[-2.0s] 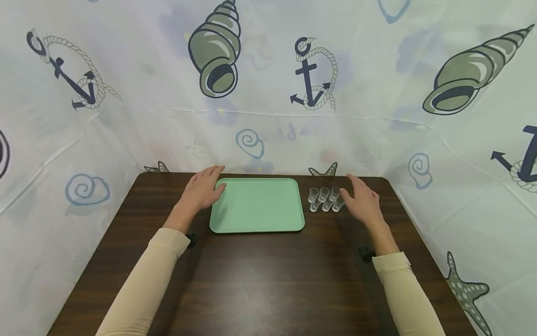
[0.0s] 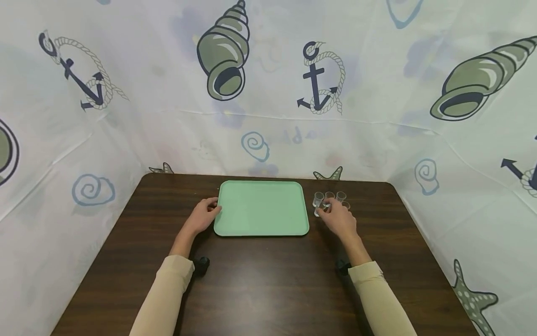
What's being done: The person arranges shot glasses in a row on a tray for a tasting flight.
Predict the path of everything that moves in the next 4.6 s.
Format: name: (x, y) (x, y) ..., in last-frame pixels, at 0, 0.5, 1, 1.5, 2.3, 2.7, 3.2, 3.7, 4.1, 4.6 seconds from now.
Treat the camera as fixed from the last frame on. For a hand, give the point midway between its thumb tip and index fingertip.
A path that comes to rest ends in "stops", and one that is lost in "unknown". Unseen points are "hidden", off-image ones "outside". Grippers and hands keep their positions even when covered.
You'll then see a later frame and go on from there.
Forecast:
clear shot glass: (319, 210) (319, 210) (318, 210) (318, 212) (311, 205) (306, 201) (292, 202) (278, 202) (271, 200) (261, 201)
right hand: (314, 205) (313, 208) (310, 210) (310, 210) (303, 204) (297, 200) (281, 197) (268, 197) (261, 194) (251, 197)

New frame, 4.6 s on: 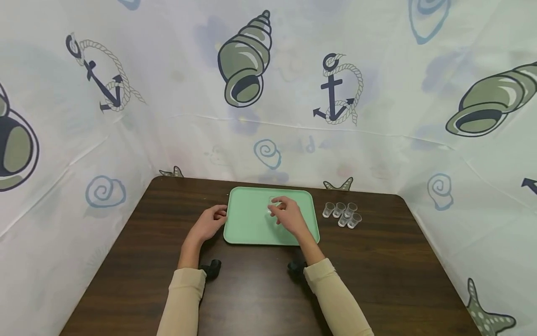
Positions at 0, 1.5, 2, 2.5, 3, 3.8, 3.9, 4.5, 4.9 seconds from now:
clear shot glass: (273, 208) (245, 210) (241, 211) stops
right hand: (263, 203) (236, 208) (234, 209) (235, 210) (245, 209) (274, 207) (277, 207) (298, 208) (312, 209)

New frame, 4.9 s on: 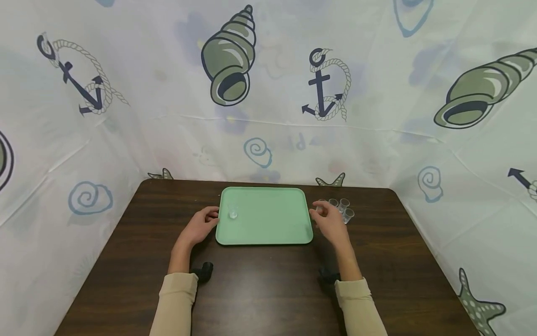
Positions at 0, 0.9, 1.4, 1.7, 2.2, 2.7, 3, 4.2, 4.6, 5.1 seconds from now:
clear shot glass: (336, 216) (336, 216) (336, 216) (336, 216) (334, 219) (332, 219) (332, 219) (331, 218) (327, 214) (319, 213)
right hand: (304, 207) (331, 210) (334, 209) (333, 210) (329, 212) (323, 216) (324, 217) (323, 214) (321, 210) (312, 208)

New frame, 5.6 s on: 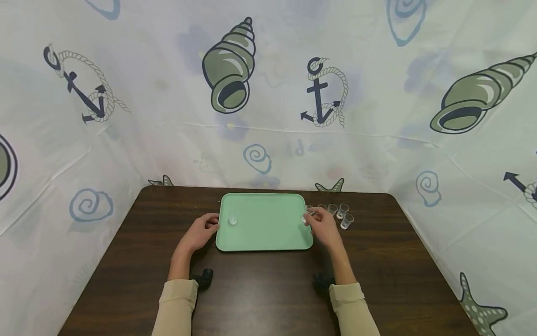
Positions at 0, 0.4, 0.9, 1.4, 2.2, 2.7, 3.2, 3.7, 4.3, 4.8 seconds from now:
clear shot glass: (308, 217) (292, 217) (279, 215) (266, 216) (251, 217) (246, 217) stops
right hand: (298, 212) (283, 212) (269, 211) (257, 214) (243, 216) (239, 216) (237, 215) (237, 215) (239, 214) (249, 212)

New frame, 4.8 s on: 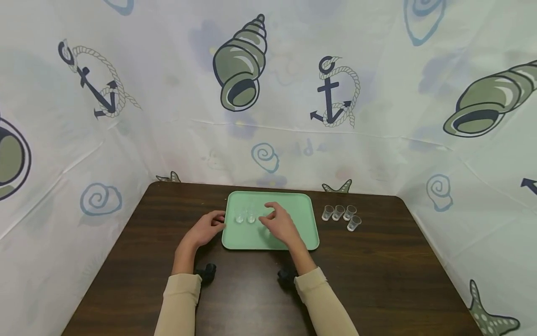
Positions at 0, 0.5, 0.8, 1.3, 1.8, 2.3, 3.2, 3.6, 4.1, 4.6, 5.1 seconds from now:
right hand: (255, 211) (271, 204) (280, 202) (293, 202) (302, 203) (312, 204) (320, 207) (320, 208) (318, 212) stops

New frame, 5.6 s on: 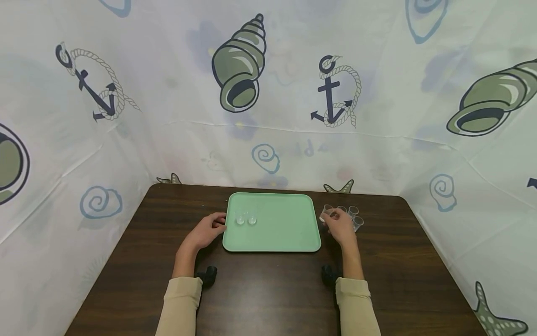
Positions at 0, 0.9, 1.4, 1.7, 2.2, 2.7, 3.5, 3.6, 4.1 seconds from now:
clear shot glass: (325, 214) (308, 211) (289, 214) (280, 214) (272, 217) (267, 217) stops
right hand: (317, 214) (297, 207) (279, 209) (272, 211) (263, 214) (259, 217) (256, 217) (256, 217) (263, 214)

